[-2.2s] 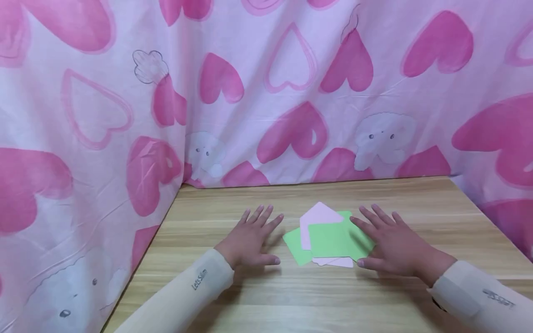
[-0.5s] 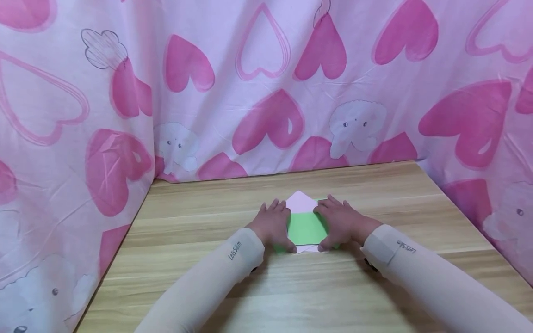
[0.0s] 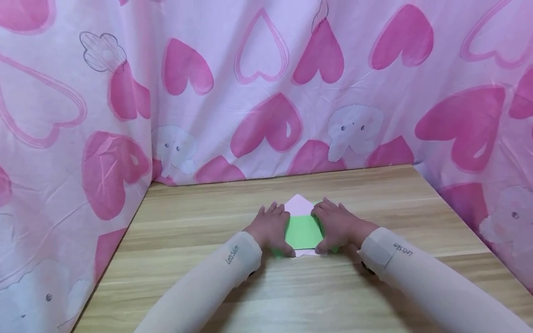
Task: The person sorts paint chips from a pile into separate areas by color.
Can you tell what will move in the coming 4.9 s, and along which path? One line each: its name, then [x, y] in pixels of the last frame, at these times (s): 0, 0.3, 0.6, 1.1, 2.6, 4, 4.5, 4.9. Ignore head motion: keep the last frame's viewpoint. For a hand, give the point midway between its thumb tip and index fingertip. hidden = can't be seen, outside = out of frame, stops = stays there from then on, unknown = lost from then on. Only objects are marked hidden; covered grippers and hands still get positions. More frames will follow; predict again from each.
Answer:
green paint chip: [303, 232] [301, 229] [292, 224] [258, 227] [214, 235] [216, 240] stops
left hand: [294, 235] [292, 232] [282, 228] [249, 231] [208, 239] [275, 228] [303, 230] [322, 229]
right hand: [316, 235] [313, 231] [304, 227] [271, 230] [229, 236] [307, 215] [330, 233] [337, 238]

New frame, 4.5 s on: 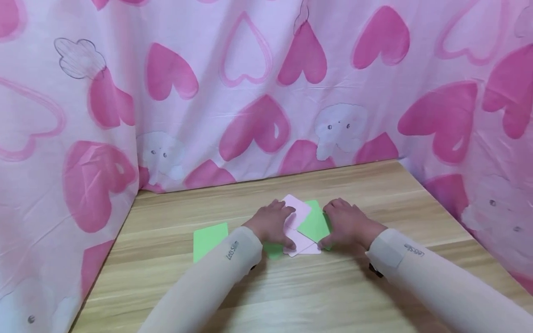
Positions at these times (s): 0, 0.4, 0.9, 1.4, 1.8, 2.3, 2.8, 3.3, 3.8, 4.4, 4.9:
green paint chip: [317, 225] [324, 227] [324, 227] [324, 225] [323, 225] [324, 223] [302, 219] [262, 221] [224, 234] [207, 240] [205, 241]
left hand: [296, 229] [315, 227] [317, 225] [318, 227] [317, 228] [317, 226] [295, 220] [258, 224] [222, 236] [204, 243] [202, 247]
right hand: [323, 230] [330, 234] [330, 236] [329, 234] [330, 234] [330, 229] [312, 225] [272, 226] [236, 236] [218, 243] [217, 244]

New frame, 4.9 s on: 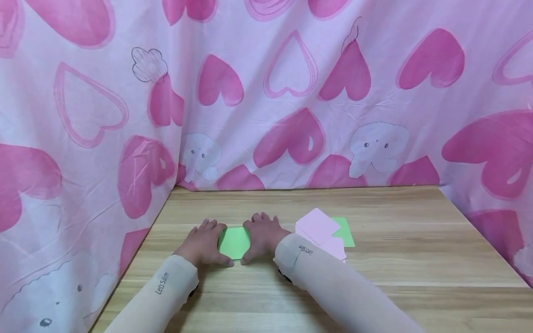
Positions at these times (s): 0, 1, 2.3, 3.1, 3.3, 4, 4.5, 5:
pink paint chip: [317, 226] [317, 226] [330, 227] [328, 228] [326, 229] [331, 227] stops
left hand: [229, 248] [279, 239] [315, 233] [313, 234] stops
right hand: [243, 247] [307, 226] [332, 229] stops

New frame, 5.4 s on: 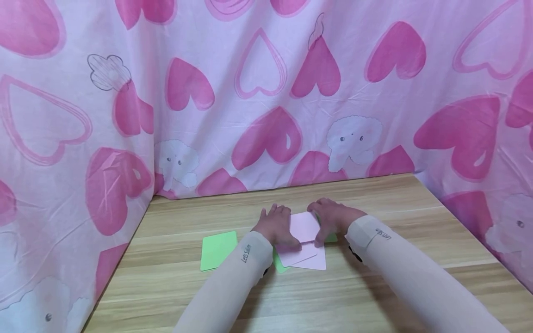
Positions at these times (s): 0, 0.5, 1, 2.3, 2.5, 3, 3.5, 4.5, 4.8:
pink paint chip: [304, 227] [317, 231] [343, 236] [356, 250] stops
pink paint chip: [298, 253] [298, 253] [298, 253] [298, 253] [298, 253] [298, 253] [298, 253] [280, 246] [282, 244]
left hand: [295, 229] [310, 231] [340, 238] [352, 243] [333, 237] [289, 237] [283, 248] stops
right hand: [313, 230] [327, 230] [358, 238] [373, 246] [361, 241] [321, 241] [302, 244] stops

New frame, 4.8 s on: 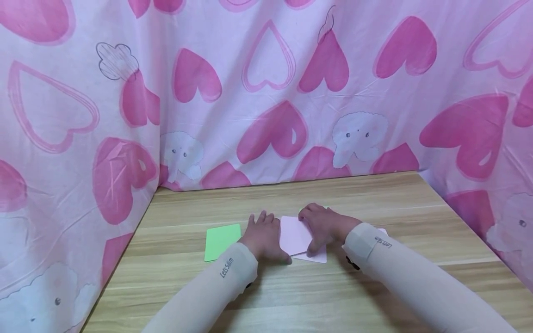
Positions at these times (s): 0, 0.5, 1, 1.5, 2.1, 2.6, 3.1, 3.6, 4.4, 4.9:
pink paint chip: [295, 237] [303, 235] [329, 235] [368, 237] [383, 240] stops
left hand: [285, 241] [291, 237] [315, 239] [351, 243] [367, 249] [363, 243] [322, 217] [296, 224] [287, 234] [288, 234]
right hand: [305, 238] [311, 235] [337, 238] [372, 243] [387, 250] [385, 247] [350, 231] [319, 231] [307, 237] [308, 237]

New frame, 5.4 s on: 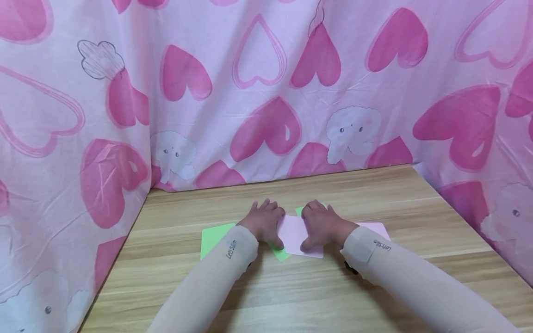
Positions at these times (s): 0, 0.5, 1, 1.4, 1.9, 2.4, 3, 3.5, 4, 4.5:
pink paint chip: [292, 231] [294, 230] [310, 225] [346, 228] [379, 231] [389, 237] [376, 240] stops
left hand: [284, 232] [287, 231] [301, 225] [335, 226] [361, 236] [365, 243] [358, 235] [306, 233] [294, 243] [296, 242]
right hand: [304, 235] [303, 233] [317, 226] [349, 231] [379, 235] [381, 243] [373, 236] [332, 235] [313, 244] [313, 243]

